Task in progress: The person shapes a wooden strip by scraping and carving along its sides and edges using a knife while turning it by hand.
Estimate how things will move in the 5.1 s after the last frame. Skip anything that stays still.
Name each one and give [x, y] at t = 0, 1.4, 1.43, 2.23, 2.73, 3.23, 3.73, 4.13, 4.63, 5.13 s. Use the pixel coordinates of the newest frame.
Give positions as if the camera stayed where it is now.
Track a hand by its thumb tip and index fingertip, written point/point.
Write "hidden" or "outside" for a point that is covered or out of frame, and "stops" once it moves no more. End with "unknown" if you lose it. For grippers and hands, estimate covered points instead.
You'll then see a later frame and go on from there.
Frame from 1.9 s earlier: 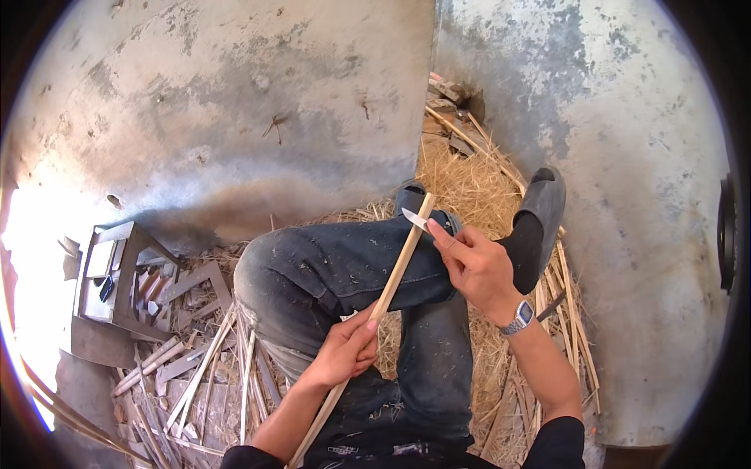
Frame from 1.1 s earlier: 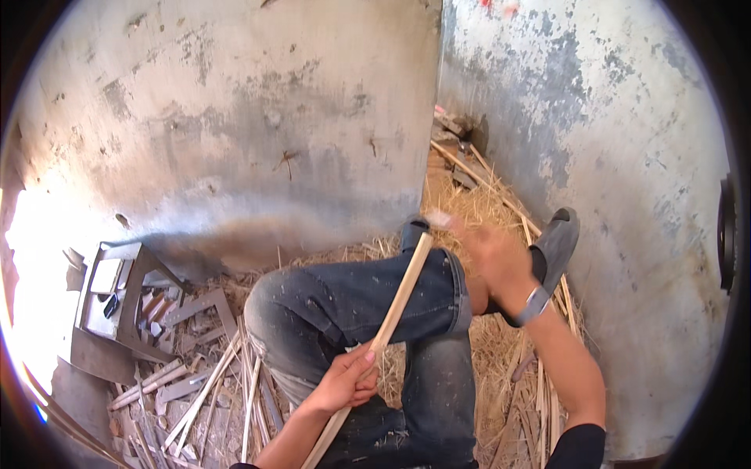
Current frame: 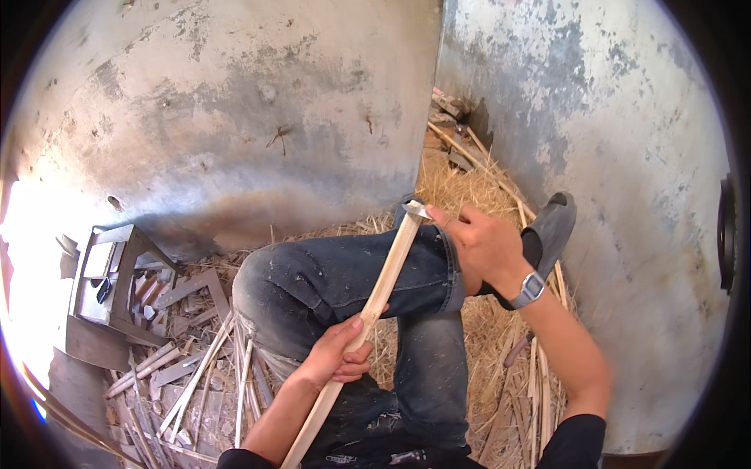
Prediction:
long flat wooden strip: [360, 332] [363, 326] [363, 324] [383, 353] [372, 353] [374, 331] [379, 331] [391, 333] [385, 322] [384, 333]
small knife with pink handle: [437, 218] [394, 264] [396, 255] [490, 239] [467, 284] [432, 269] [446, 225] [467, 232] [441, 246] [455, 236]
left hand: [358, 317]/[383, 312] [363, 323]/[379, 306] [364, 322]/[382, 305] [377, 369]/[380, 329] [379, 358]/[371, 318] [375, 340]/[371, 305] [378, 342]/[373, 310] [392, 350]/[385, 314] [394, 339]/[382, 296] [398, 344]/[388, 301]
right hand: [457, 233]/[430, 209] [420, 261]/[393, 239] [425, 253]/[399, 229] [492, 251]/[489, 208] [468, 288]/[469, 251] [438, 262]/[437, 261] [446, 239]/[435, 219] [467, 236]/[464, 207] [444, 260]/[437, 226] [454, 258]/[442, 222]

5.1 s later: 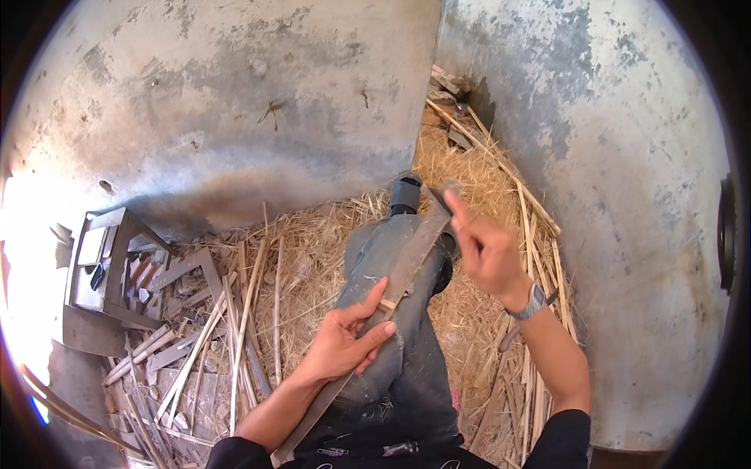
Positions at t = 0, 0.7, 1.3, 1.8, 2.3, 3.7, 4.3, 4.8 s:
small knife with pink handle: [454, 217] [412, 270] [399, 300] [463, 254] [470, 240] [429, 258] [411, 267] [401, 271]
left hand: [392, 328]/[383, 283] [386, 328]/[377, 280] [375, 324]/[375, 280] [372, 319]/[377, 279] [384, 330]/[380, 285] [381, 325]/[375, 285] [383, 324]/[372, 281] [379, 319]/[374, 281]
right hand: [453, 240]/[442, 202] [430, 275]/[407, 241] [416, 290]/[398, 268] [459, 263]/[455, 231] [469, 248]/[460, 223] [423, 260]/[446, 260] [414, 260]/[440, 260] [409, 262]/[435, 263]

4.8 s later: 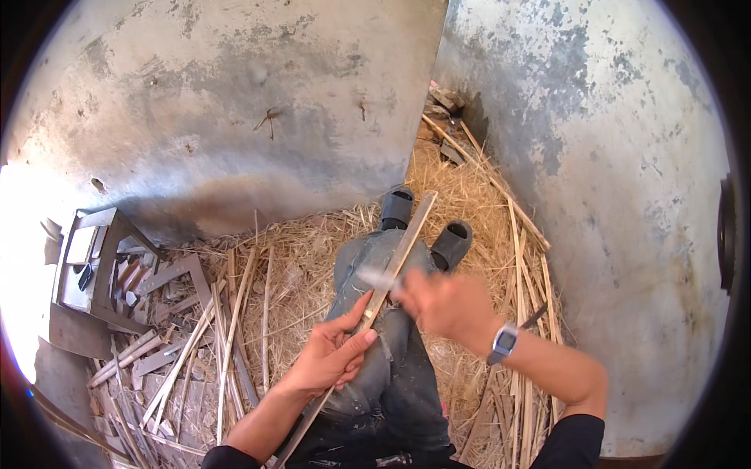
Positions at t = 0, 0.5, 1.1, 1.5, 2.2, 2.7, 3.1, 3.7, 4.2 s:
small knife with pink handle: [395, 286] [395, 281] [419, 236] [453, 238] [395, 283] [435, 233] [409, 270] [427, 199] [386, 331]
left hand: [373, 334]/[368, 295] [364, 327]/[370, 297] [367, 327]/[370, 296] [368, 342]/[374, 310] [367, 329]/[380, 303] [351, 320]/[377, 308] [353, 318]/[379, 311] [354, 321]/[378, 308] [347, 312]/[380, 307]
right hand: [404, 278]/[430, 278] [401, 275]/[430, 272] [413, 260]/[439, 257] [457, 224]/[471, 229] [426, 274]/[400, 245] [434, 258]/[414, 220] [429, 271]/[403, 237] [439, 218]/[422, 179] [403, 335]/[374, 307]

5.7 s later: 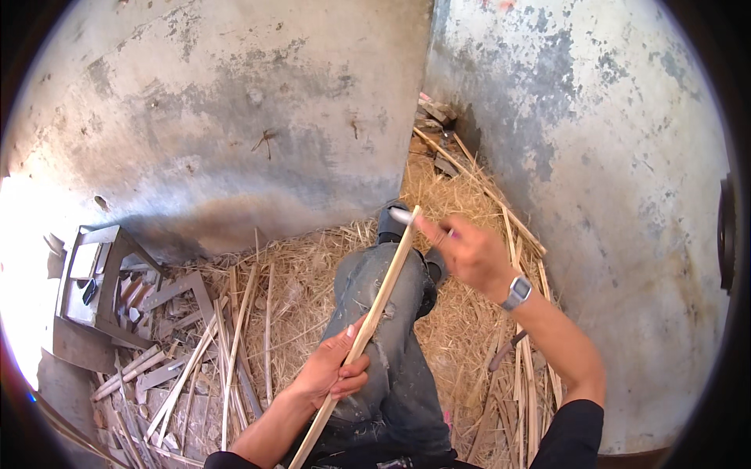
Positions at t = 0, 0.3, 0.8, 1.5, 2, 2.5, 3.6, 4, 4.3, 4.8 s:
small knife with pink handle: [425, 226] [460, 189] [405, 267] [484, 214] [405, 292] [429, 256] [398, 284] [402, 248] [403, 255] [391, 300]
left hand: [348, 326]/[373, 319] [356, 331]/[374, 317] [374, 348]/[373, 316] [376, 351]/[375, 319] [377, 352]/[373, 318] [379, 354]/[373, 318] [355, 341]/[371, 318] [346, 337]/[374, 322] stops
right hand: [431, 257]/[399, 242] [471, 211]/[448, 185] [428, 288]/[400, 264] [484, 226]/[478, 199] [422, 288]/[403, 266] [424, 280]/[423, 284] [403, 292]/[387, 281] [403, 287]/[388, 256] [410, 284]/[396, 262] [398, 320]/[374, 289]

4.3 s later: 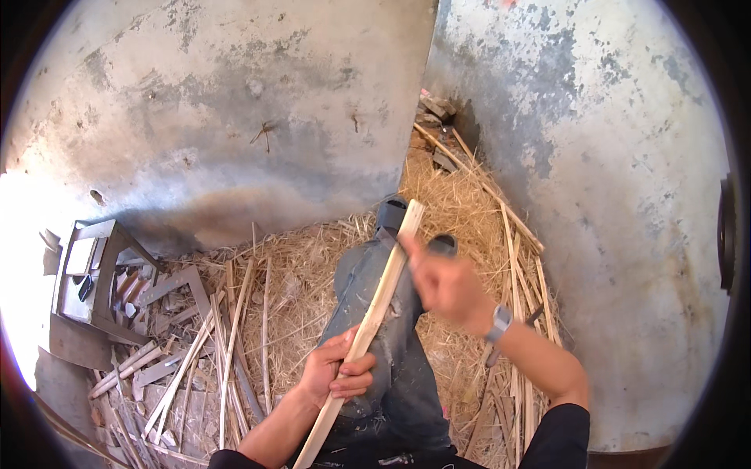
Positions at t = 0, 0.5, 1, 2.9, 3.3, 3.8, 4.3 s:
long flat wooden strip: [367, 331] [372, 331] [379, 330] [379, 335] [376, 329] [390, 340] [385, 338]
small knife with pink handle: [408, 250] [396, 295] [425, 287] [402, 305] [427, 294] [424, 310] [461, 283]
left hand: [349, 331]/[374, 324] [352, 333]/[377, 329] [361, 333]/[385, 318] [363, 330]/[389, 317] [360, 330]/[385, 317] [387, 346]/[386, 318] [375, 340]/[385, 316]
right hand: [415, 278]/[401, 257] [402, 316]/[379, 283] [403, 309]/[413, 291] [405, 308]/[390, 282] [409, 314]/[400, 273] [408, 325]/[417, 273] [454, 291]/[458, 257]

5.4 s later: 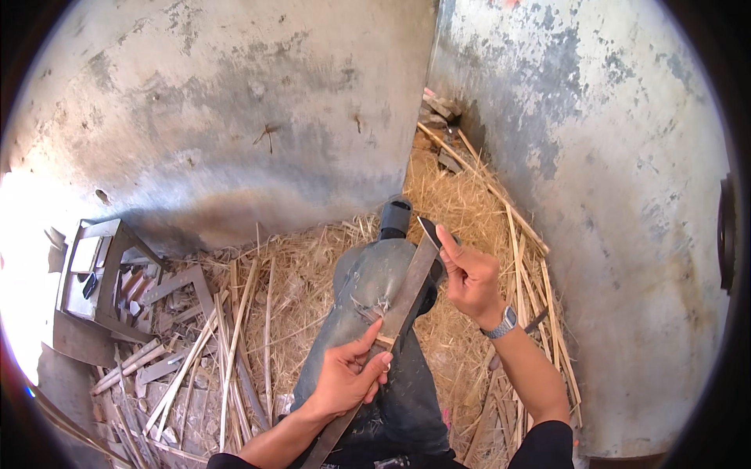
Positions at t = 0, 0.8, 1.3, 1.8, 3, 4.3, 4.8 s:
long flat wooden strip: [384, 344] [377, 341] [387, 343] [375, 346] [366, 347] [364, 343] [378, 344]
small knife with pink handle: [439, 244] [402, 344] [434, 325] [458, 313] [401, 337] [456, 198] [394, 301]
left hand: [389, 357]/[380, 322] [381, 353]/[375, 314] [391, 368]/[377, 316] [374, 357]/[377, 318] [356, 349]/[374, 325] [348, 342]/[371, 342] [373, 358]/[377, 327]
right hand: [444, 261]/[432, 231] [409, 349]/[389, 331] [407, 338]/[432, 288] [441, 327]/[460, 282] [396, 350]/[393, 313] [465, 232]/[447, 200] [421, 308]/[394, 284]

